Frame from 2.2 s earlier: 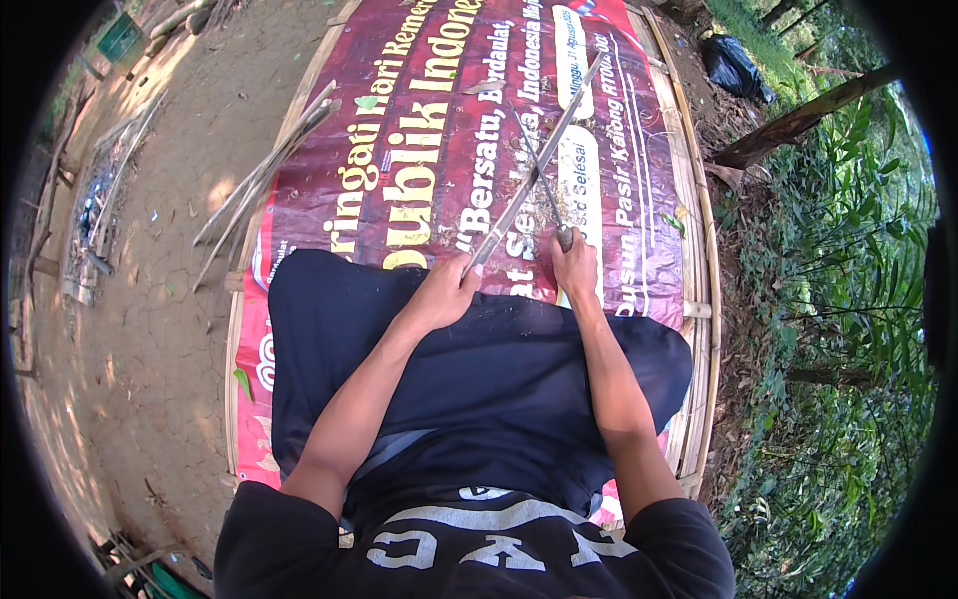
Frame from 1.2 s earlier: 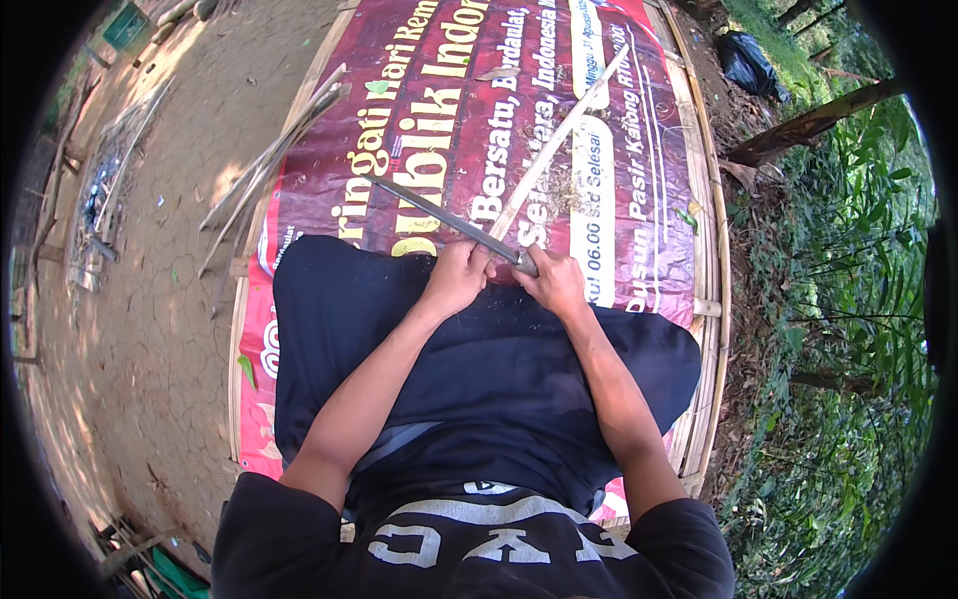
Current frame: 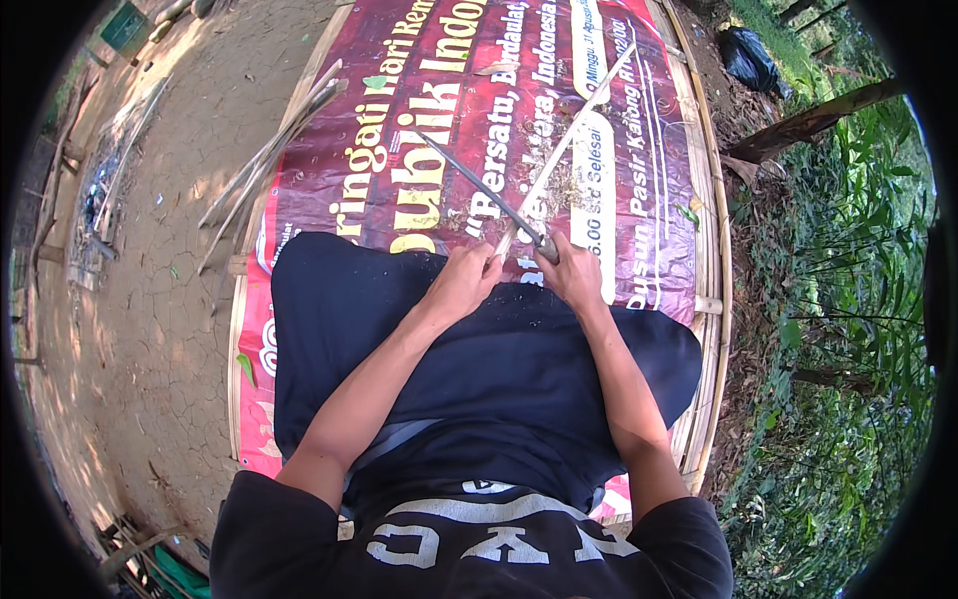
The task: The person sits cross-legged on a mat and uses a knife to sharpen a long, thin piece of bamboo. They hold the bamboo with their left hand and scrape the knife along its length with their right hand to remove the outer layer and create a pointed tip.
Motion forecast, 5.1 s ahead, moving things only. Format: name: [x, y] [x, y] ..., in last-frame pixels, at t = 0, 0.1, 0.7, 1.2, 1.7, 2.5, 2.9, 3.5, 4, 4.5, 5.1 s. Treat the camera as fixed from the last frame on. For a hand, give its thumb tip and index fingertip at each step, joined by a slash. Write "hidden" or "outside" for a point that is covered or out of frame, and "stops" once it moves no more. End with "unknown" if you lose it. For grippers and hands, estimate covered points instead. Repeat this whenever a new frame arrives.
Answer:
long thin bamboo strip: [557, 151] [556, 159] [553, 152] [550, 153] [551, 157] [558, 158] [555, 158] [559, 159] [563, 157] [564, 156] [561, 175]
long dark-bladed knife: [491, 195] [469, 225] [491, 194] [469, 210] [485, 209] [478, 218] [505, 199] [515, 188] [541, 173] [503, 205] [566, 162]
left hand: [498, 259]/[489, 268] [502, 263]/[492, 270] [483, 234]/[498, 250] [491, 251]/[485, 252] [491, 256]/[479, 258] [500, 266]/[487, 265] [496, 264]/[485, 266] [489, 266]/[486, 260] [499, 265]/[491, 260] [497, 266]/[487, 264] [497, 276]/[486, 276]
right hand: [533, 258]/[552, 246] [528, 268]/[545, 254] [534, 251]/[551, 247] [530, 256]/[549, 247] [530, 256]/[548, 247] [537, 262]/[555, 254] [542, 253]/[562, 247] [548, 241]/[564, 235] [561, 230]/[579, 234] [553, 249]/[570, 244] [579, 219]/[596, 221]

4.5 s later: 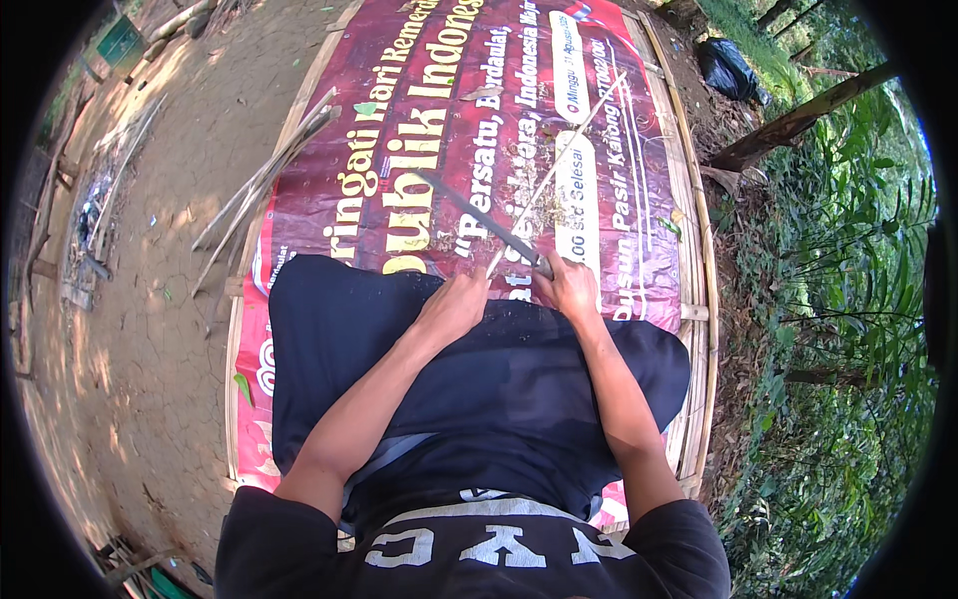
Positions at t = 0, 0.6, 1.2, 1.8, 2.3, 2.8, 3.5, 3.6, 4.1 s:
long thin bamboo strip: [548, 177] [545, 194] [539, 205] [553, 212] [542, 206] [515, 209] [495, 235] [493, 246] [485, 264]
long dark-bladed knife: [491, 226] [551, 183] [508, 229] [521, 206] [533, 198] [536, 197] [521, 204] [515, 208] [469, 246]
left hand: [487, 284]/[477, 283] [487, 293]/[476, 294] [481, 307]/[469, 307] [493, 269]/[509, 288] [484, 258]/[502, 278] [468, 239]/[501, 240] [490, 231]/[512, 237] [497, 237]/[513, 245] [503, 266]/[498, 276]
right hand: [540, 266]/[557, 261] [564, 237]/[581, 238] [560, 253]/[576, 250] [552, 251]/[568, 249] [558, 247]/[574, 247] [558, 247]/[573, 250] [557, 253]/[572, 253] [552, 257]/[566, 253] [528, 283]/[544, 272]

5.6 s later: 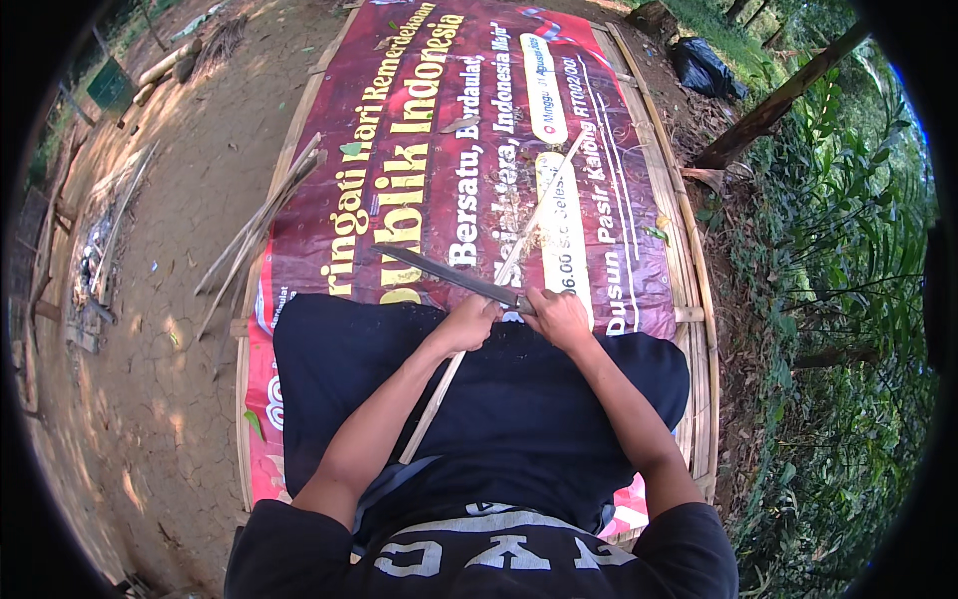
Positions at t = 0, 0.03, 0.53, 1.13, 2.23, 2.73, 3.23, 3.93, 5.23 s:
long thin bamboo strip: [488, 301] [489, 304] [485, 314] [482, 307] [479, 306] [480, 310] [473, 312] [465, 308] [472, 302]
long dark-bladed knife: [460, 279] [474, 271] [520, 239] [531, 217] [457, 280] [461, 281] [450, 284] [561, 219] [558, 232]
left hand: [497, 308]/[499, 318] [498, 312]/[500, 322] [495, 310]/[497, 323] [494, 310]/[492, 320] [488, 311]/[490, 321] [492, 314]/[492, 326] [483, 321]/[482, 334] [463, 307]/[473, 330] [471, 301]/[486, 305]
right hand: [530, 305]/[544, 295] [539, 298]/[553, 288] [553, 279]/[569, 274] [559, 265]/[575, 263] [522, 289]/[535, 279] [533, 292]/[545, 282] [522, 298]/[534, 278] [578, 266]/[590, 272] [551, 282]/[556, 298]

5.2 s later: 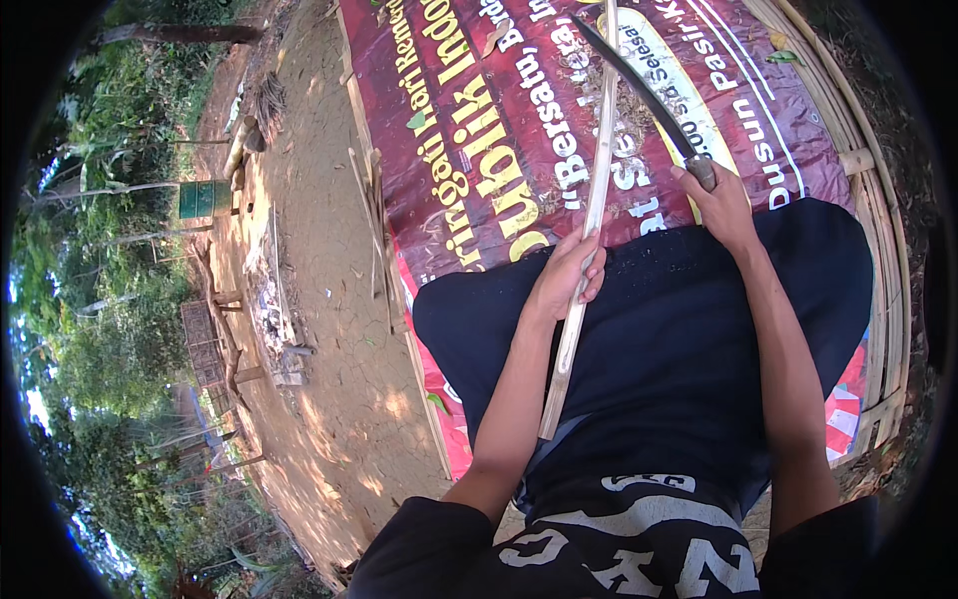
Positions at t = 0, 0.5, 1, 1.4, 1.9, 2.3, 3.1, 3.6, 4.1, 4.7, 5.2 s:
long thin bamboo strip: [593, 228] [593, 237] [602, 238] [608, 239] [606, 248] [603, 242] [611, 242] [601, 244] [602, 239] [600, 245] [604, 248]
long dark-bladed knife: [653, 102] [572, 200] [609, 167] [597, 197] [622, 157] [614, 184] [607, 163] [587, 195] [575, 213] [577, 187] [598, 153]
left hand: [589, 228]/[612, 222] [599, 228]/[614, 242] [610, 235]/[618, 251] [615, 238]/[621, 251] [615, 246]/[622, 261] [613, 245]/[617, 260] [608, 229]/[619, 248] [604, 232]/[607, 253] stops
right hand: [673, 169]/[690, 184] [655, 212]/[667, 193] [673, 178]/[686, 162] [673, 192]/[686, 175] [685, 171]/[700, 155] [683, 191]/[693, 171] [677, 198]/[694, 185] [660, 214]/[670, 191] [657, 223]/[669, 201] [656, 208]/[669, 189] [663, 186]/[676, 169]

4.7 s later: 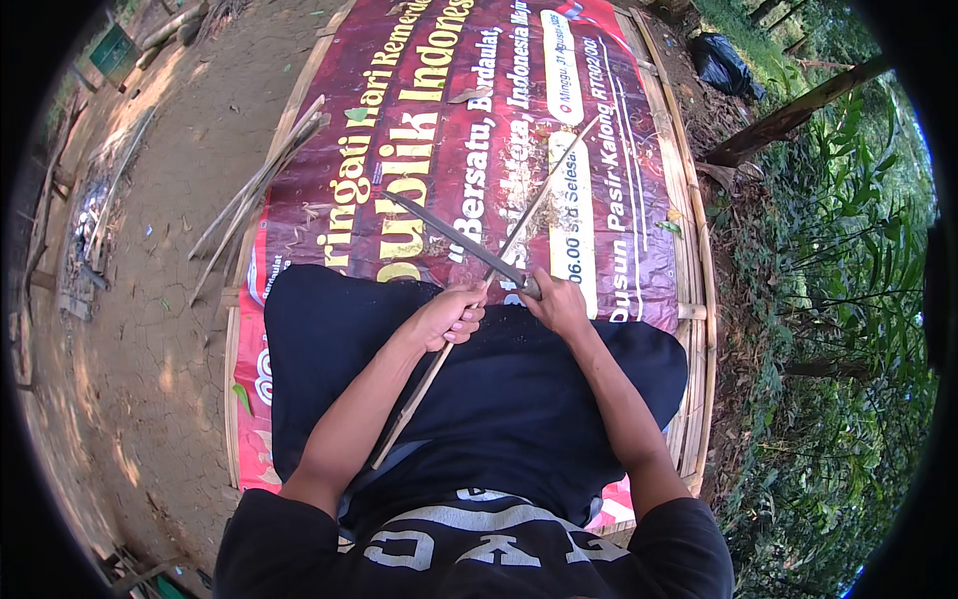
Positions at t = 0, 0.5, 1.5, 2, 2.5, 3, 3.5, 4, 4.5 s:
long thin bamboo strip: [477, 297] [478, 301] [477, 299] [472, 303] [479, 303] [467, 303] [443, 338] [420, 390] [409, 417]
long dark-bladed knife: [467, 244] [498, 228] [535, 203] [528, 205] [576, 196] [551, 197] [559, 198] [567, 199] [582, 198]
left hand: [486, 285]/[480, 303] [488, 285]/[483, 302] [481, 290]/[475, 311] [479, 295]/[472, 314] [482, 292]/[475, 312] [474, 298]/[467, 319] [437, 337]/[431, 366] [413, 385]/[407, 415] [403, 414]/[397, 442]
right hand: [524, 288]/[541, 279] [535, 275]/[551, 267] [554, 253]/[572, 254] [563, 251]/[578, 252] [574, 237]/[587, 240] [577, 240]/[591, 239] [579, 241]/[593, 238] [581, 240]/[595, 235] [592, 238]/[604, 235]

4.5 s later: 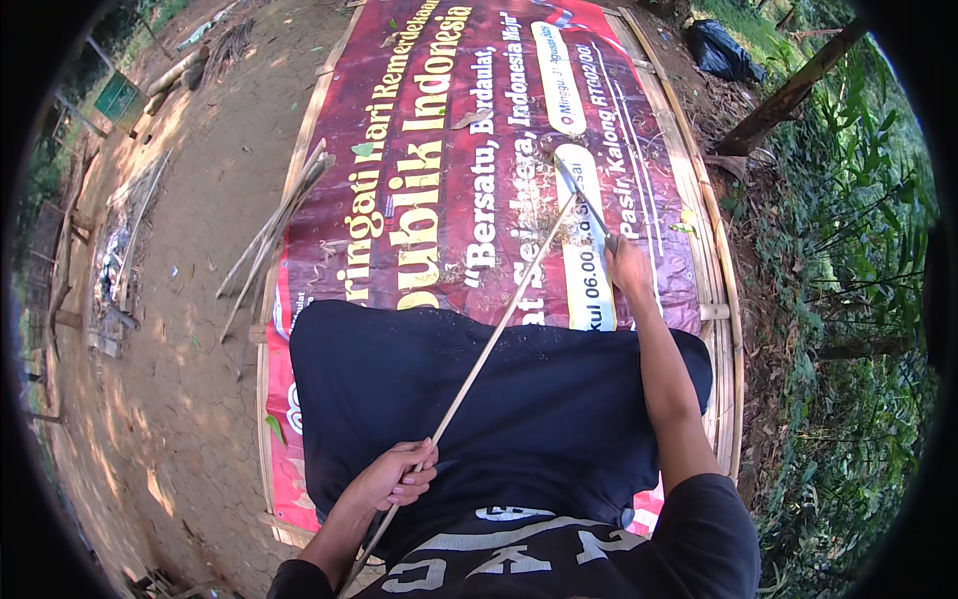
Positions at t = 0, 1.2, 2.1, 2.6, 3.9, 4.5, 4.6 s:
long thin bamboo strip: [433, 442] [491, 328] [471, 312] [409, 302] [386, 304] stops
long dark-bladed knife: [590, 208] [678, 222] [599, 218] [550, 315] [525, 333] [572, 327] [578, 309]
left hand: [427, 439]/[422, 466] [499, 319]/[497, 337] [468, 298]/[476, 315] [403, 282]/[418, 293] [376, 282]/[393, 289] stops
right hand: [604, 247]/[616, 243] [667, 248]/[677, 258] [614, 264]/[628, 266] [597, 337]/[609, 335] [581, 349]/[596, 344] [624, 341]/[639, 332] [625, 333]/[643, 329]

